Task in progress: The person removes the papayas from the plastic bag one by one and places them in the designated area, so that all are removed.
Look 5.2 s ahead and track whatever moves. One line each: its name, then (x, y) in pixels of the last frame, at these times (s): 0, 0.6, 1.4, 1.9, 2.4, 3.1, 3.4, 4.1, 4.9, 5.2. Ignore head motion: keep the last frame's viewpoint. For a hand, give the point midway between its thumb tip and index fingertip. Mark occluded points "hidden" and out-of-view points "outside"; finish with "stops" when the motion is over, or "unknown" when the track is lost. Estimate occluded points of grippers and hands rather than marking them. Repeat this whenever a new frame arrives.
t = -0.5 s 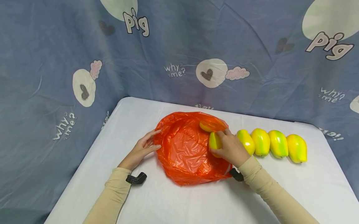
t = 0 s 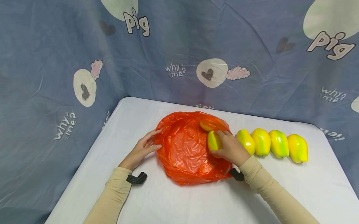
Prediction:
yellow-green papaya: (215, 143) (214, 143) (219, 142) (230, 141) (243, 142) (263, 148) (268, 153) (277, 165) (275, 171) (275, 171)
right hand: (207, 141) (205, 141) (210, 141) (222, 140) (235, 141) (257, 146) (263, 150) (270, 163) (267, 166) (267, 167)

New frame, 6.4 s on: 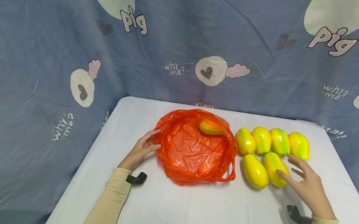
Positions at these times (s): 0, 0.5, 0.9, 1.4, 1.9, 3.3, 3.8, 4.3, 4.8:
right hand: (275, 161) (274, 152) (257, 147) (233, 142) (210, 142) (198, 129) (203, 126) (202, 128) (202, 130)

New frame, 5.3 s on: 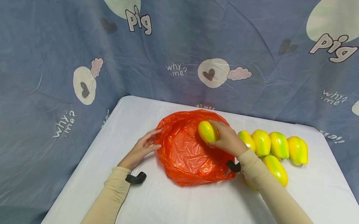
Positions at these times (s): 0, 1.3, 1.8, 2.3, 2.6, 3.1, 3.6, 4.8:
yellow-green papaya: (209, 133) (221, 136) (237, 138) (256, 141) (268, 144) (281, 147) (292, 153) (295, 171)
right hand: (202, 131) (215, 134) (232, 136) (251, 140) (264, 142) (278, 146) (289, 152) (293, 167)

